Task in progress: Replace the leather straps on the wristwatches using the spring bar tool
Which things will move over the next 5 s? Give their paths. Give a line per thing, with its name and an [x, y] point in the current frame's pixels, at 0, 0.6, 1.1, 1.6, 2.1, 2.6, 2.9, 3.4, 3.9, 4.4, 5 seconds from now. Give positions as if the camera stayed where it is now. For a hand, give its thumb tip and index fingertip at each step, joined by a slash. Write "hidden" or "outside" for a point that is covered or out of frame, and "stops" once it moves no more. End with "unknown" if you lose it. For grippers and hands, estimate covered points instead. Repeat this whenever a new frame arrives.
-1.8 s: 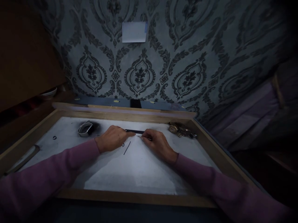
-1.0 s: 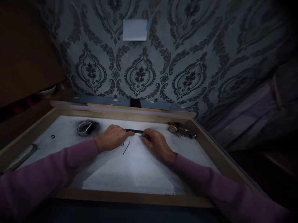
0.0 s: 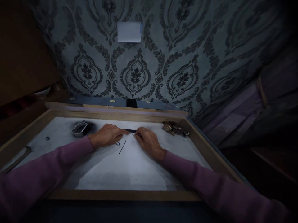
left hand: [120, 135]/[128, 133] [121, 136]/[127, 133] [121, 137]/[128, 135] [121, 134]/[125, 134] [123, 136]/[125, 138] [126, 136]/[124, 141] [127, 136]/[128, 140] [129, 142]/[128, 142] [128, 143]/[126, 143] stops
right hand: [137, 135]/[136, 137] [137, 136]/[136, 137] [136, 136]/[136, 137] [135, 136]/[135, 138] [132, 137]/[133, 140] [130, 132]/[134, 135] [131, 131]/[132, 133] [130, 130]/[133, 136] [132, 128]/[135, 133] [130, 130]/[134, 135] [130, 131]/[134, 137]

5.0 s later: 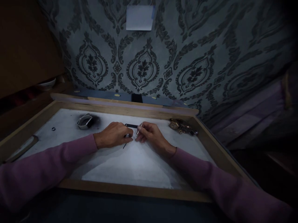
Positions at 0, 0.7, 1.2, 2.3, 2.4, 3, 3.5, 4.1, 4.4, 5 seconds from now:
wristwatch with brown leather strap: [128, 136] [128, 136] [128, 134] [122, 137] [121, 136] [124, 131] [134, 135] [143, 138] [141, 137] [136, 131]
silver spring bar tool: [139, 131] [136, 134] [137, 134] [143, 138] [142, 137] [145, 143] stops
black leather strap piece: [133, 126] [133, 126] [133, 126] [133, 126] [133, 126] [137, 119] stops
left hand: [130, 138]/[129, 139] [130, 138]/[129, 139] [130, 138]/[130, 138] [133, 133]/[132, 135] [135, 129]/[133, 132] [134, 120]/[135, 122] [133, 133]/[137, 121] [140, 140]/[139, 130] [139, 138]/[138, 130] [136, 133]/[135, 131]
right hand: [135, 126]/[139, 132] [135, 132]/[139, 139] [135, 133]/[139, 140] [141, 139]/[149, 143] [141, 138]/[148, 142] [140, 123]/[138, 123] [135, 133]/[136, 132] [138, 132]/[139, 133] [141, 130]/[139, 130] [139, 129]/[137, 124]

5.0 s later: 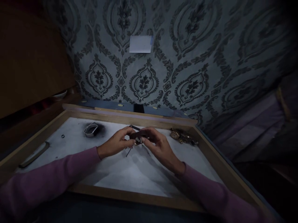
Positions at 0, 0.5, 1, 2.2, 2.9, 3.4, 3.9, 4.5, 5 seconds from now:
wristwatch with brown leather strap: [138, 139] [138, 144] [141, 142] [134, 142] [143, 143] [129, 133] [129, 136] [131, 139] [131, 139]
silver spring bar tool: [147, 151] [147, 151] [147, 151] [147, 151] [147, 151] [147, 151] [146, 148] [142, 149] [150, 143]
left hand: [139, 141]/[137, 140] [138, 148]/[135, 146] [139, 141]/[135, 142] [131, 122]/[128, 121] [145, 151]/[143, 147] [131, 135]/[127, 136] [131, 137]/[128, 138] [135, 141]/[130, 142] [135, 140]/[130, 141]
right hand: [141, 138]/[139, 133] [138, 144]/[142, 143] [146, 136]/[147, 135] [142, 143]/[142, 137] [152, 138]/[153, 132] [147, 150]/[148, 149] [149, 147]/[149, 150] [148, 150]/[143, 152] [152, 144]/[147, 144]

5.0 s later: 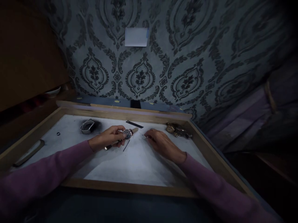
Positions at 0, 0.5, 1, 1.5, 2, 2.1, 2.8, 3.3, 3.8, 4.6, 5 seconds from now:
wristwatch with brown leather strap: [127, 134] [124, 127] [126, 130] [131, 146] [129, 142] [130, 142] [129, 142] [129, 142] [129, 142] [127, 140] [127, 139]
silver spring bar tool: [146, 137] [138, 143] [142, 138] [146, 133] [137, 138] [137, 138] [135, 139] [132, 138] [133, 139] [137, 139] [136, 141]
left hand: [132, 134]/[127, 136] [129, 127]/[125, 129] [131, 129]/[127, 132] [135, 150]/[129, 152] [131, 148]/[129, 147] [131, 147]/[130, 147] [131, 148]/[128, 146] [129, 150]/[128, 145] [128, 152]/[129, 146] [132, 147]/[127, 145] [133, 144]/[127, 144]
right hand: [148, 138]/[144, 139] [146, 146]/[139, 147] [147, 140]/[140, 140] [145, 135]/[144, 138] [137, 139]/[138, 142] [137, 139]/[138, 142] [137, 139]/[138, 144] [137, 138]/[138, 144] [138, 138]/[139, 143] [139, 139]/[136, 141] [138, 141]/[133, 142]

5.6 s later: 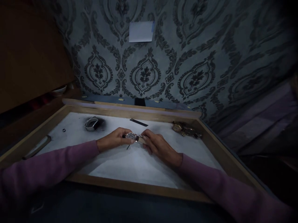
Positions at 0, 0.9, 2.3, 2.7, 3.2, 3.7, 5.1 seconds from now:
left hand: [137, 142]/[133, 143] [137, 145]/[132, 143] [136, 145]/[133, 144] stops
right hand: [143, 137]/[141, 142] [142, 137]/[140, 141] [142, 139]/[141, 147] [142, 140]/[140, 147] [141, 141]/[144, 149] stops

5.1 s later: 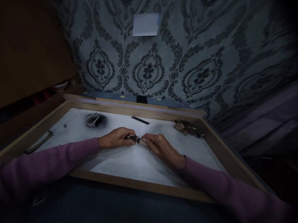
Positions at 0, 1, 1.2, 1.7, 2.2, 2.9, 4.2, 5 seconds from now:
silver spring bar tool: [142, 139] [145, 136] [144, 135] [144, 136] [144, 135] [144, 133] [144, 135] [144, 137]
left hand: [137, 144]/[134, 144] [133, 145]/[135, 139] [133, 142]/[137, 137] [137, 136]/[136, 140] [138, 137]/[133, 144] [133, 145]/[134, 145] [142, 140]/[135, 143] [142, 141]/[135, 143]
right hand: [143, 140]/[144, 148] [145, 136]/[147, 145] [145, 134]/[149, 144] [145, 133]/[147, 141] [146, 138]/[146, 143] [143, 134]/[147, 144] [145, 136]/[144, 142] [145, 137]/[144, 143]

